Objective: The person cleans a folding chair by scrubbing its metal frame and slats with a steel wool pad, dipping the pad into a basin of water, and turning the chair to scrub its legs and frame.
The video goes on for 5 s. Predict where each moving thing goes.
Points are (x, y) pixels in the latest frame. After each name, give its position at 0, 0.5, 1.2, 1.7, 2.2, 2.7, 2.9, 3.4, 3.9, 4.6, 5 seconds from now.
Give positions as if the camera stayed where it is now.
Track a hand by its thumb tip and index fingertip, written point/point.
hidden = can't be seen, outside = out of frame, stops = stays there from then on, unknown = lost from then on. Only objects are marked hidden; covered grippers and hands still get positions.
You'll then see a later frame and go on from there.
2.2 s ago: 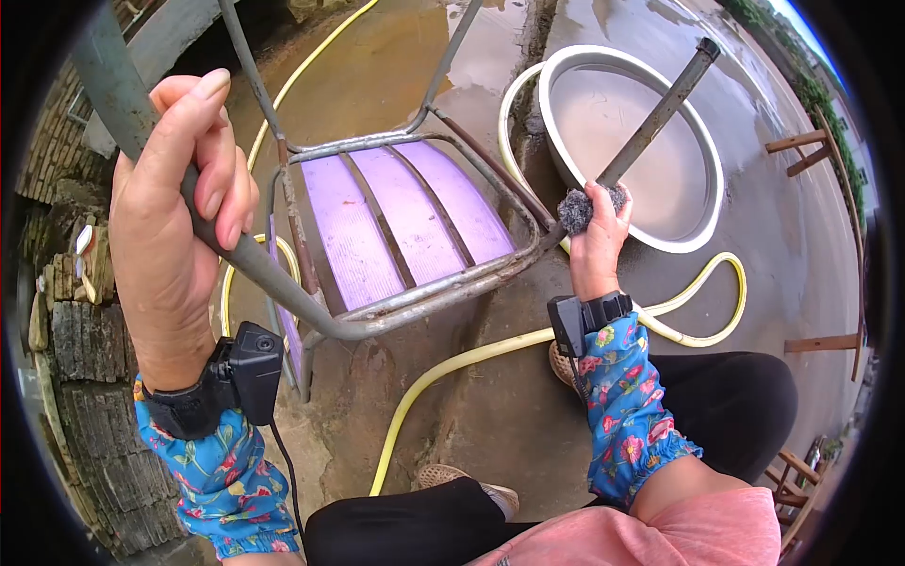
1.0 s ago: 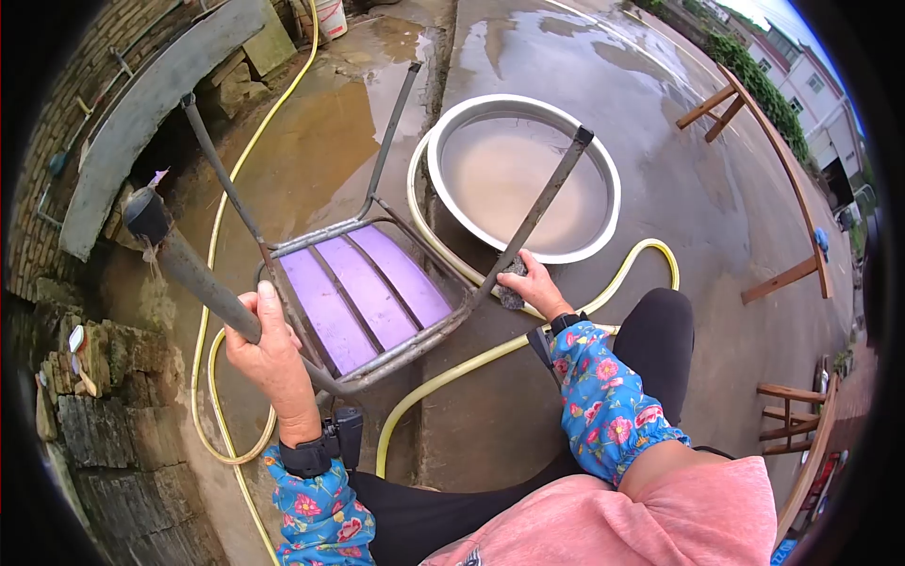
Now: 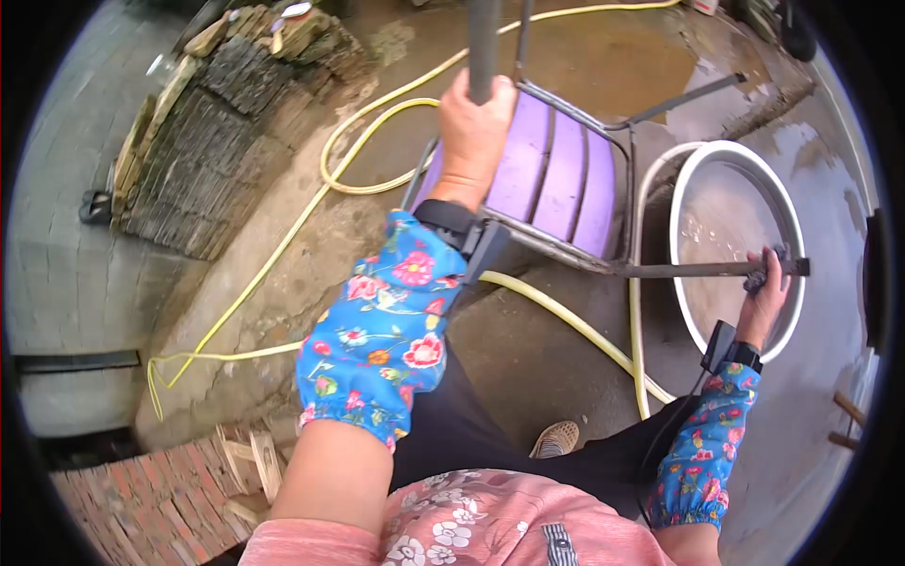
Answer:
metal chair with purple slats: (544, 177) (558, 184) (555, 187) (562, 207) (564, 209) (559, 188) (557, 181) (576, 166) (611, 191) (631, 184) (622, 168)
steel wool pad: (758, 273) (765, 266) (767, 267) (754, 284) (753, 278) (753, 274) (753, 272) (745, 273) (752, 301) (757, 296) hidden
small wooden stool: (254, 470) (254, 470) (304, 465) (431, 492) (448, 472) (460, 457) (466, 451) hidden hidden (504, 429) (504, 429)
left hand: (504, 79)/(496, 88) (277, 285)/(240, 281) (287, 474)/(264, 464) (304, 435)/(289, 422) (362, 385)/(357, 376) unknown

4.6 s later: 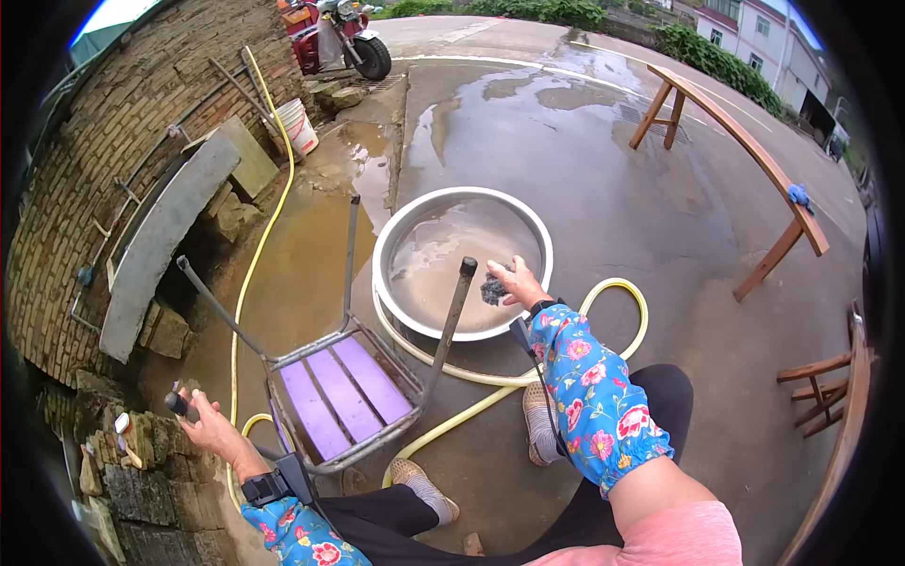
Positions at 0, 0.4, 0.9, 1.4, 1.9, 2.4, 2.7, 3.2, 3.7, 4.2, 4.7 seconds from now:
metal chair with purple slats: (342, 393) (326, 399) (320, 408) (338, 375) (337, 351) (355, 383) (353, 364) (345, 360) (347, 365) (342, 377) (324, 419)
steel wool pad: (493, 290) hidden hidden hidden hidden hidden hidden (486, 294) (478, 281) (468, 262) (443, 301)
right hand: (492, 267)/(509, 261) (581, 226)/(597, 235) (595, 468)/(598, 472) (588, 456)/(589, 459) (592, 428)/(594, 430) (544, 270)/(536, 270) (485, 293)/(471, 297) (494, 316)/(491, 317) (507, 320)/(506, 317) (479, 268)/(463, 259) (461, 288)/(432, 300)

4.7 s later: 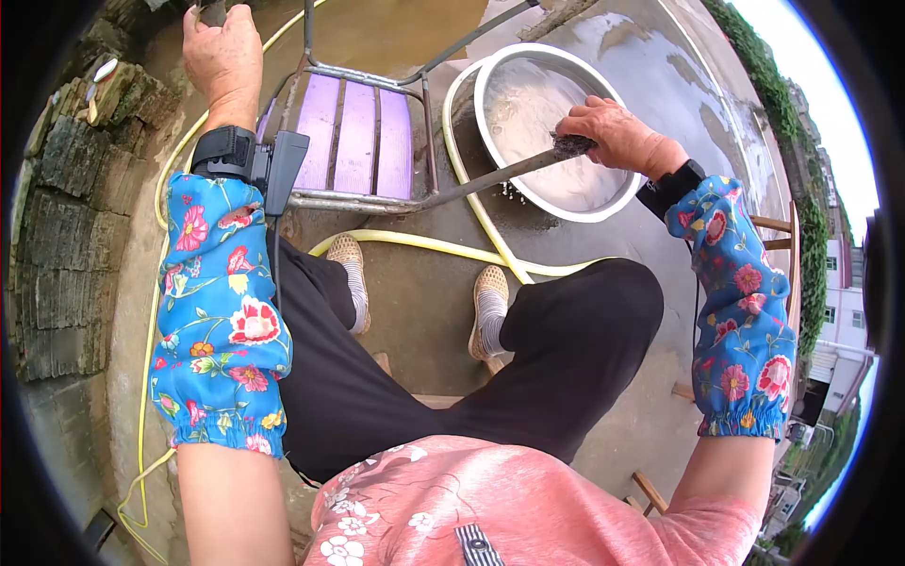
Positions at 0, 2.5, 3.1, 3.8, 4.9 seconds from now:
metal chair with purple slats: (353, 139) (301, 155) (303, 154) (307, 131) (324, 122)
steel wool pad: (570, 143) (432, 197) (448, 193) hidden (338, 201)
left hand: (234, 9)/(216, 6) (227, 29)/(226, 17) stops
right hand: (593, 150)/(564, 132) (439, 203)/(440, 194) (453, 197)/(451, 190) (412, 193)/(412, 193) (341, 201)/(343, 195)

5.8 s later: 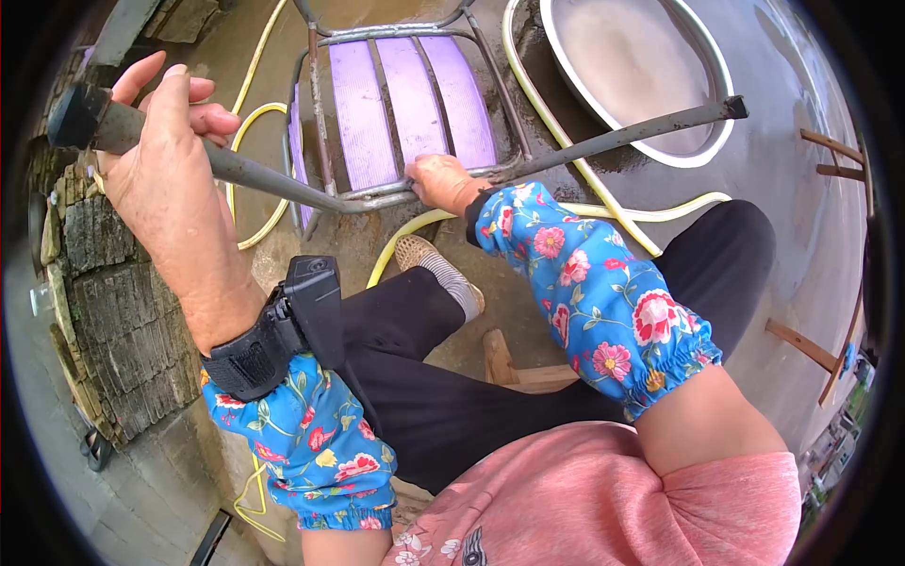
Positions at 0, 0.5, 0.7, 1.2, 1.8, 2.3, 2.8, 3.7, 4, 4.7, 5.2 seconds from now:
metal chair with purple slats: (412, 110) (408, 99) (413, 97) (418, 81) (406, 85) (418, 85) (422, 74) (444, 88) (365, 163) (319, 192) hidden
steel wool pad: (412, 184) (380, 194) (364, 193) (340, 195) (368, 198) (379, 195) (377, 197) (345, 199) (395, 188) (475, 175) hidden
left hand: (180, 72)/(170, 58) (181, 80)/(166, 68) (180, 78)/(167, 70) (181, 74)/(175, 64) (179, 79)/(164, 71) (185, 82)/(168, 69) (178, 81)/(164, 71) (151, 63)/(172, 61) (179, 65)/(182, 59) (155, 64)/(161, 68) unknown
right hand: (419, 184)/(414, 180) (384, 192)/(383, 188) (364, 196)/(366, 181) (350, 195)/(344, 189) (374, 200)/(369, 195) (386, 198)/(380, 191) (366, 187)/(364, 180) (346, 208)/(343, 198) (548, 132)/(548, 128) (493, 182)/(486, 177) unknown

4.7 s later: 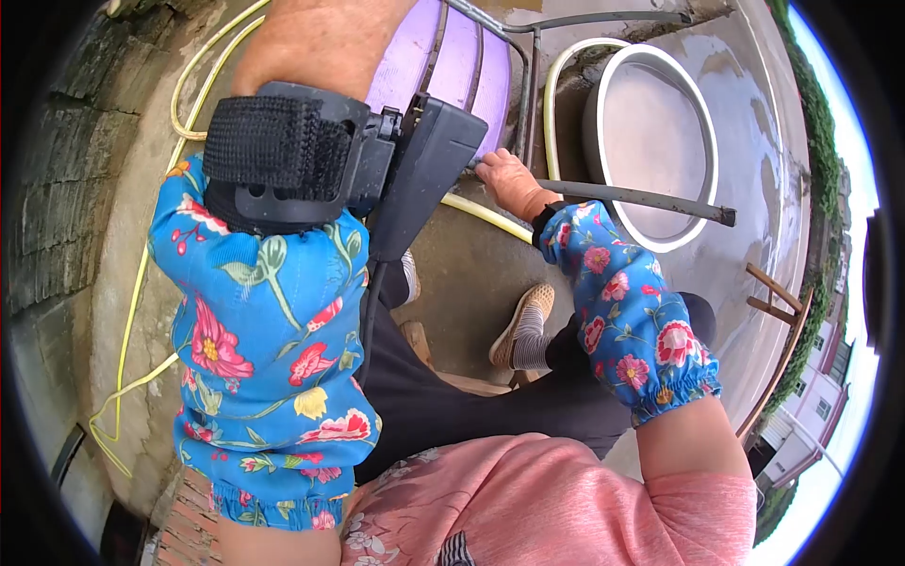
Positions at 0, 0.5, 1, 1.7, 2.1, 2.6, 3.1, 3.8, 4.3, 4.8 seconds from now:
metal chair with purple slats: (452, 71) hidden hidden (501, 97) (528, 102) (536, 108) (636, 174) (618, 193) (720, 269) (690, 280)
steel wool pad: (477, 166) hidden hidden (708, 184) (709, 227) (687, 207) (711, 209) (702, 306) (680, 303) (556, 186)

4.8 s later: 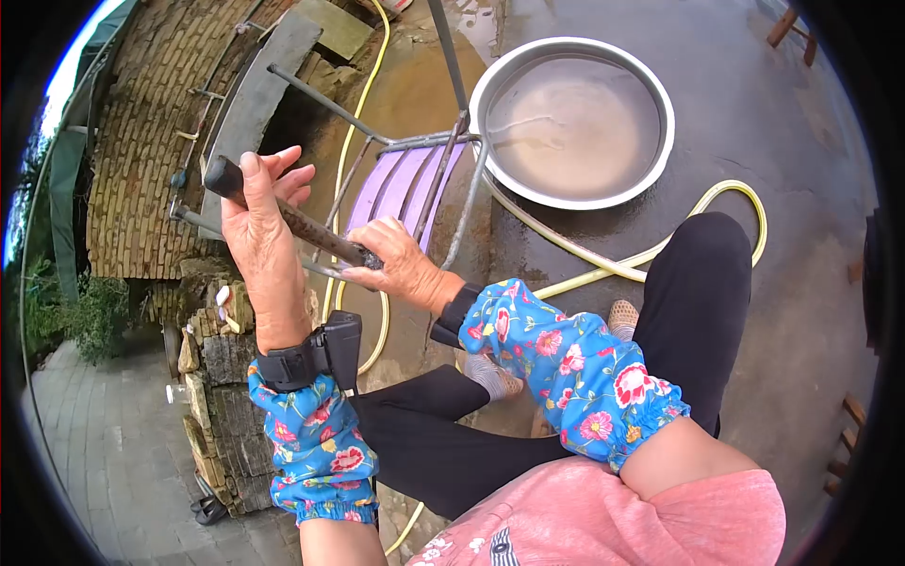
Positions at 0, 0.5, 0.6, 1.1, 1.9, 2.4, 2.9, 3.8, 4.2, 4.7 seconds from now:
metal chair with purple slats: (403, 191) (388, 187) (371, 178) (340, 205) (341, 223) (349, 210) (369, 196) (370, 200) (367, 197) (346, 199)
steel wool pad: (365, 256) (624, 149) (618, 168) (241, 90) (359, 71) (368, 65) (475, 101) outside outside (468, 15)
left hand: (252, 154)/(278, 157) (220, 121)/(245, 141) (210, 122)/(244, 137) (214, 103)/(258, 105) (397, 119)/(400, 121) (441, 102)/(443, 95) (493, 99)/(485, 90) (506, 105)/(498, 105) (508, 112)/(499, 111) (465, 115)/(461, 110)
right hand: (354, 278)/(356, 242) (612, 152)/(618, 144) (611, 167)/(616, 160) (232, 64)/(238, 76) (319, 80)/(340, 51) (362, 80)/(361, 59) (463, 99)/(483, 79) outside (397, 2)/outside (435, 2)/(449, 27)

